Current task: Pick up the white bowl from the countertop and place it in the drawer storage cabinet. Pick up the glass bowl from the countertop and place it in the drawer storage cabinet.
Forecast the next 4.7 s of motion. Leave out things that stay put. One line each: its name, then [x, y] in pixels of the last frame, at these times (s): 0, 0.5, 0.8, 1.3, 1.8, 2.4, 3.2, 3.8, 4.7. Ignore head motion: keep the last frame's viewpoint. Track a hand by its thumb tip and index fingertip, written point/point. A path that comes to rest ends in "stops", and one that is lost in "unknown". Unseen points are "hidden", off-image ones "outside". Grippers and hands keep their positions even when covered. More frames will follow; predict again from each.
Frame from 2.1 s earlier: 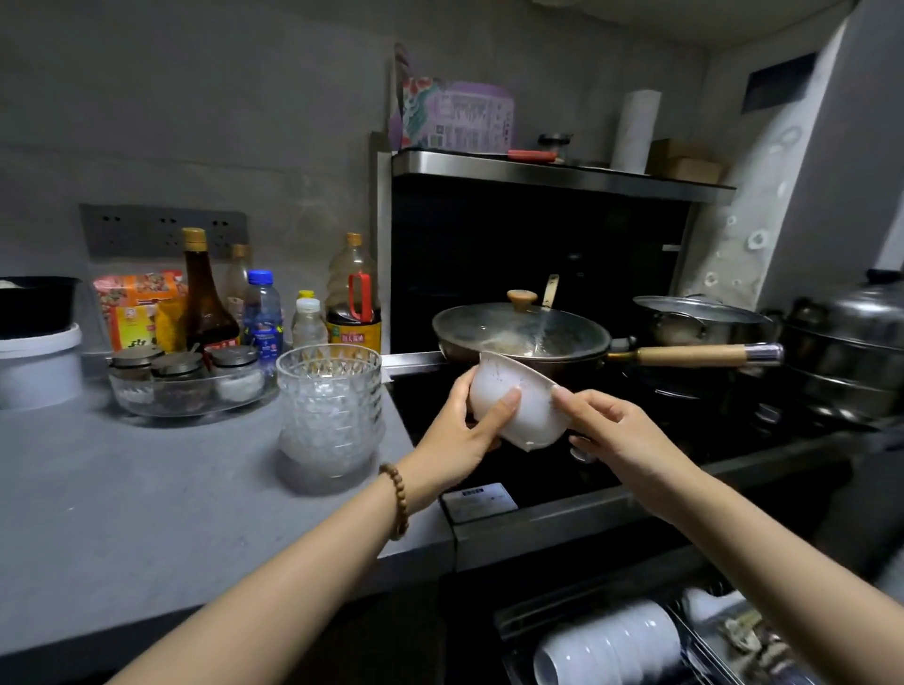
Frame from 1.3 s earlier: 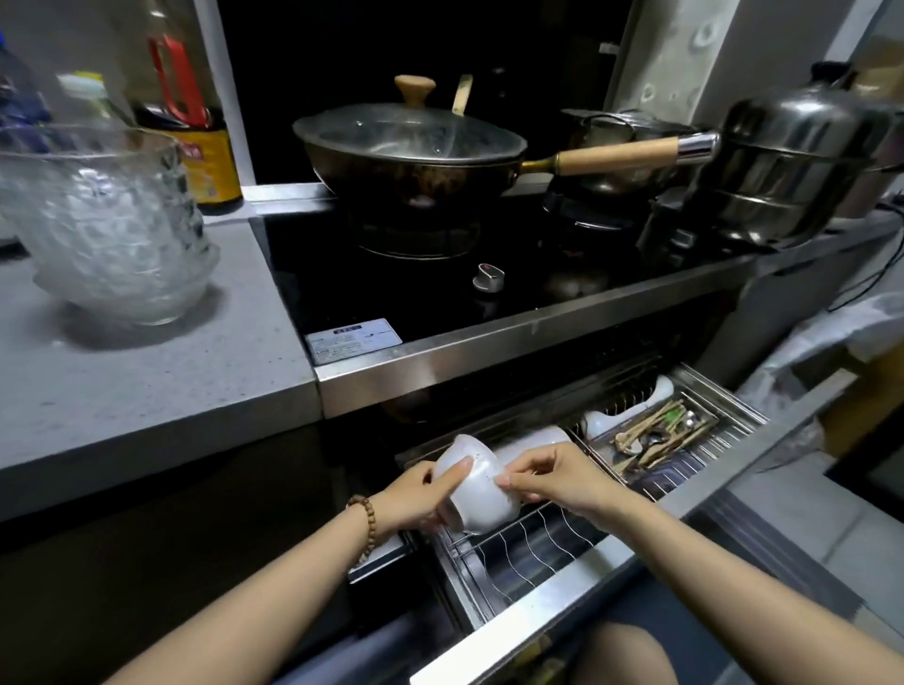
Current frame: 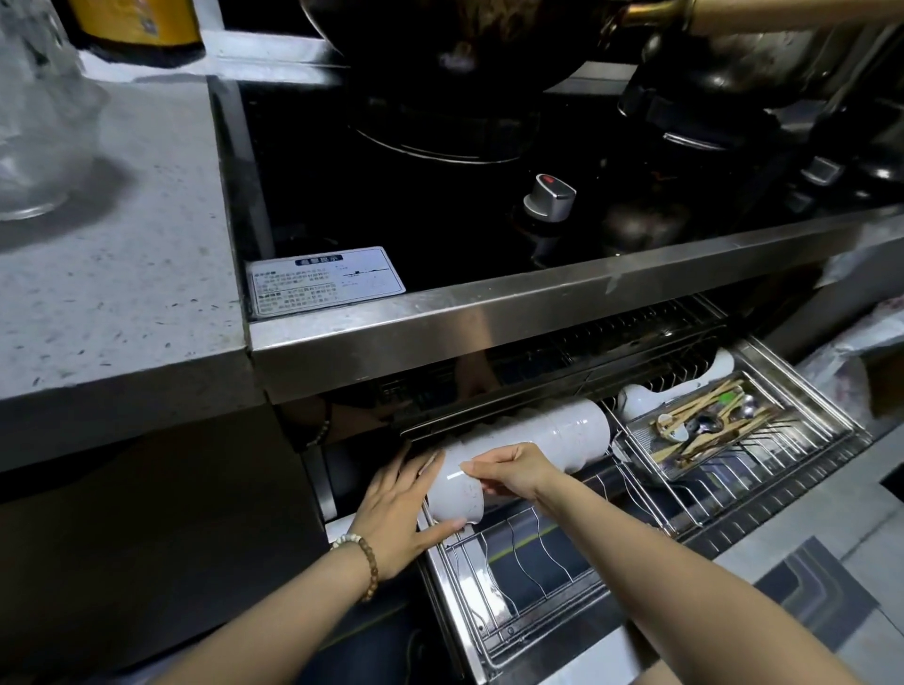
clear faceted glass bowl: [17, 35] [17, 35] [17, 35] [17, 35] [17, 35] [17, 35] outside outside [559, 499]
left hand: [461, 516]/[441, 442] [462, 509]/[444, 444] [462, 505]/[442, 443] [526, 467]/[509, 380] outside unknown
right hand: [463, 469]/[466, 473] [469, 468]/[482, 472] [493, 463]/[496, 467] [615, 412]/[623, 367] [586, 85]/outside outside outside unknown

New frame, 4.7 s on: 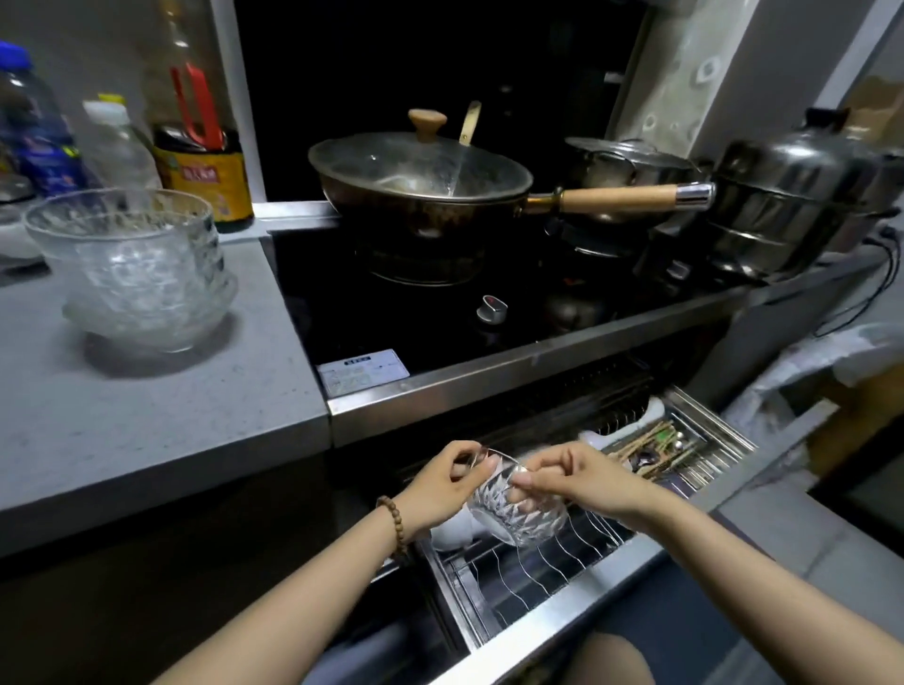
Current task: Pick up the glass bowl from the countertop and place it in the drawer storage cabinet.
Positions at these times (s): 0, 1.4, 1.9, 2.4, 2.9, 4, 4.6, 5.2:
clear faceted glass bowl: [516, 501] [478, 585] stops
clear faceted glass bowl: [124, 234] [124, 234] [124, 234] [124, 234] [124, 234] [111, 226] [111, 111] [543, 357]
left hand: [497, 458]/[489, 452] [455, 579]/[421, 516] [452, 557]/[430, 515] [459, 426]/[456, 378] [170, 200]/[161, 126] [106, 250]/[77, 189] [111, 95]/[83, 40] [543, 314]/[550, 351]
right hand: [515, 479]/[511, 493] [470, 558]/[466, 565] [479, 538]/[481, 540] [522, 402]/[520, 360] [278, 251]/[294, 189] [131, 254]/[180, 243] [188, 132]/[227, 183] [563, 345]/[526, 369]

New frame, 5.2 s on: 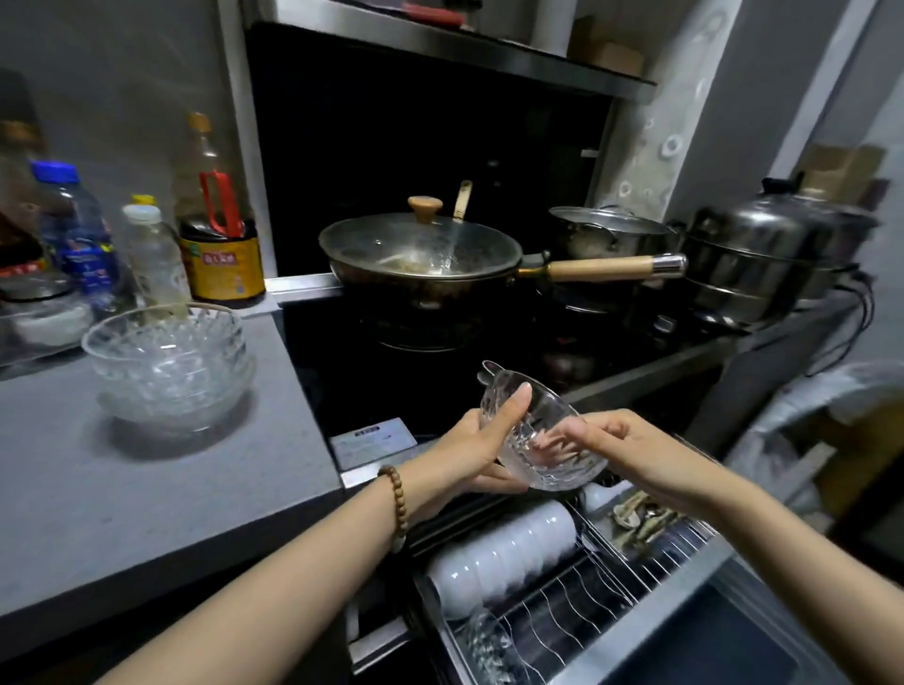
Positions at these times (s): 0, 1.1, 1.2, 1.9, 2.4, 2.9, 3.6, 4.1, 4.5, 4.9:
clear faceted glass bowl: [541, 434] [537, 620] [536, 627] [523, 638] stops
clear faceted glass bowl: [167, 349] [167, 349] [167, 349] [167, 349] [167, 349] [167, 349] [167, 349] [174, 348] [166, 340] [200, 255]
left hand: [538, 394]/[548, 420] [510, 642]/[467, 571] [510, 648]/[467, 571] [510, 649]/[465, 572] [495, 603]/[471, 559] [492, 445]/[486, 400] [160, 339]/[136, 284] [151, 363]/[119, 314] [157, 360]/[126, 303] [203, 267]/[126, 188]
right hand: [559, 421]/[527, 440] [529, 586]/[526, 594] [525, 594]/[519, 601] [515, 614]/[512, 622] [540, 558]/[543, 555] [539, 430]/[536, 389] [231, 347]/[249, 293] [182, 361]/[198, 327] [183, 362]/[216, 352] [235, 262]/[261, 281]

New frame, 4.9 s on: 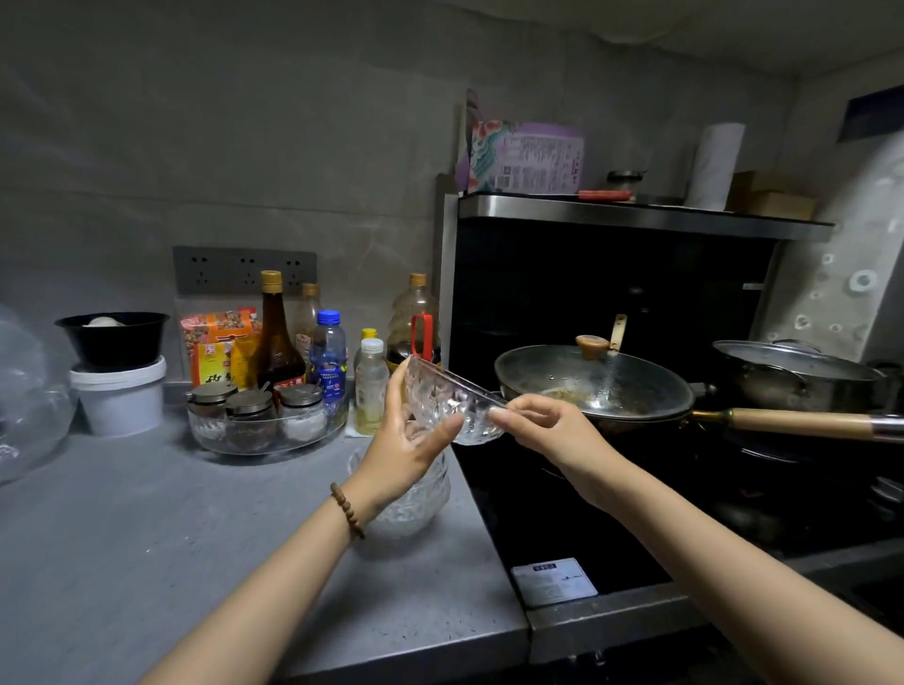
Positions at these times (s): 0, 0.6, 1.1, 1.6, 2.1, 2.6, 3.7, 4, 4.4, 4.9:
clear faceted glass bowl: [455, 403] [725, 514] outside outside outside outside outside stops
left hand: [467, 417]/[419, 355] [741, 503]/[686, 461] [838, 670]/[788, 656] outside outside outside [775, 678]/[745, 608] [667, 515]/[644, 453] [458, 465]/[444, 418] [400, 501]/[374, 447]
right hand: [490, 415]/[498, 427] [777, 510]/[733, 516] outside outside outside outside outside/[818, 620] [707, 560]/[709, 492] [523, 502]/[530, 440] [430, 495]/[433, 453]

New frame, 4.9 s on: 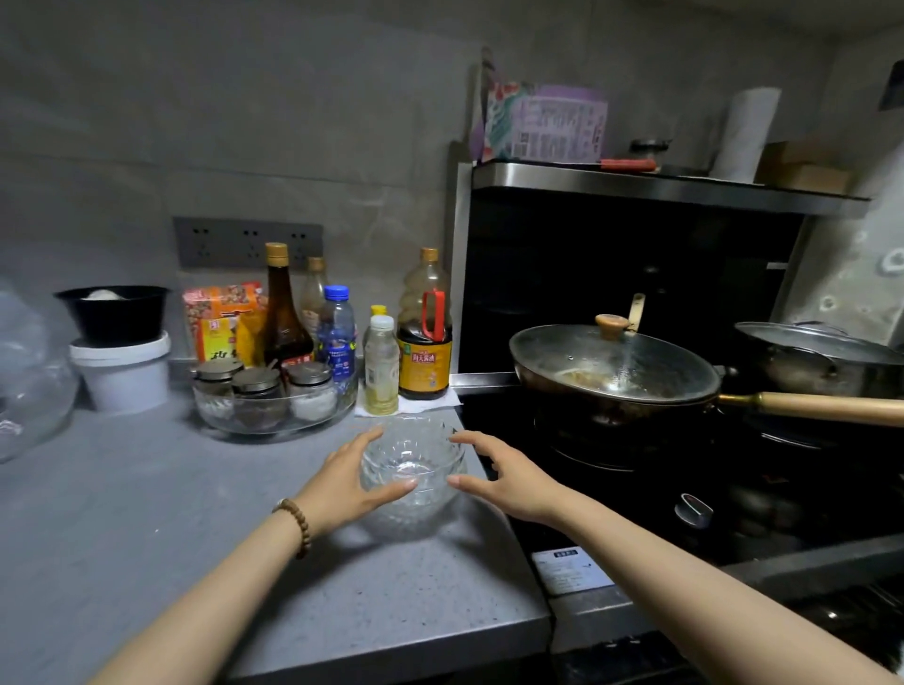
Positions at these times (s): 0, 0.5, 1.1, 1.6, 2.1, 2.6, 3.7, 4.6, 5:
clear faceted glass bowl: [412, 456] [411, 452] [559, 428] [828, 582] outside outside outside outside outside
left hand: [417, 485]/[387, 427] [412, 467]/[389, 449] [582, 428]/[526, 375] [835, 555]/[770, 515] outside outside outside [810, 674]/[770, 589] [628, 501]/[605, 437]
right hand: [447, 478]/[448, 434] [430, 466]/[454, 464] [617, 435]/[595, 450] [891, 586]/[838, 578] outside outside outside [863, 683]/[830, 623] [682, 538]/[666, 470]

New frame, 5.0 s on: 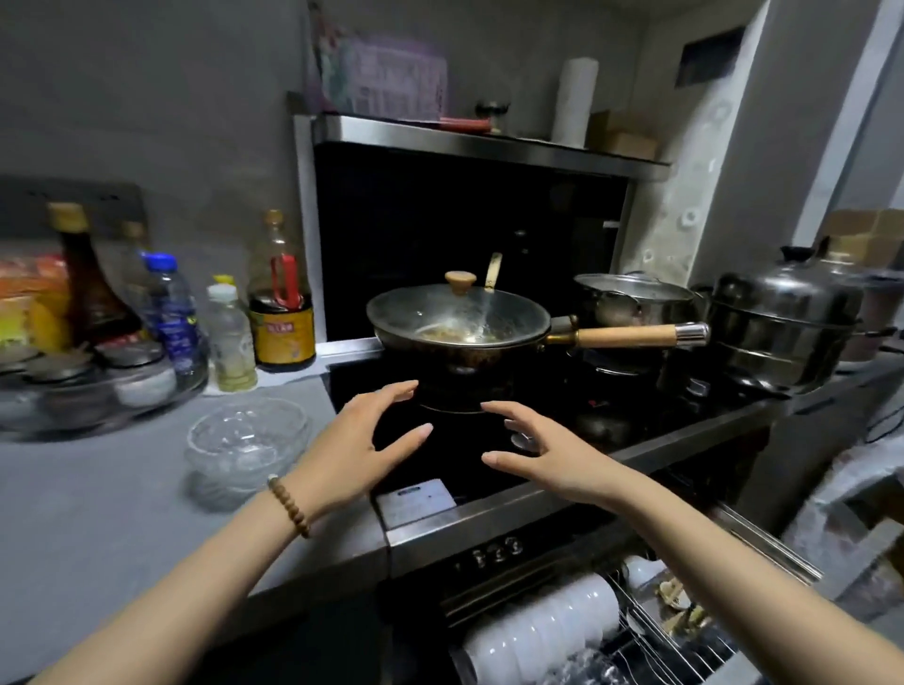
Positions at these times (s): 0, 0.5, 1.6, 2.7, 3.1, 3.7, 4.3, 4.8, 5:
clear faceted glass bowl: [249, 438] [249, 438] [242, 392] [652, 543] [657, 602] [641, 657] [634, 667] stops
left hand: [429, 428]/[421, 377] [246, 440]/[225, 394] [246, 396]/[220, 346] [643, 511]/[637, 535] [621, 604]/[589, 580] [599, 679]/[557, 610] [596, 682]/[556, 609] [586, 639]/[551, 590] [599, 604]/[577, 563]
right hand: [483, 454]/[477, 400] [306, 440]/[313, 392] [279, 400]/[300, 412] [662, 532]/[647, 536] [653, 577]/[653, 587] [618, 624]/[629, 643] [614, 650]/[620, 662] [622, 598]/[622, 599] [644, 567]/[642, 557]

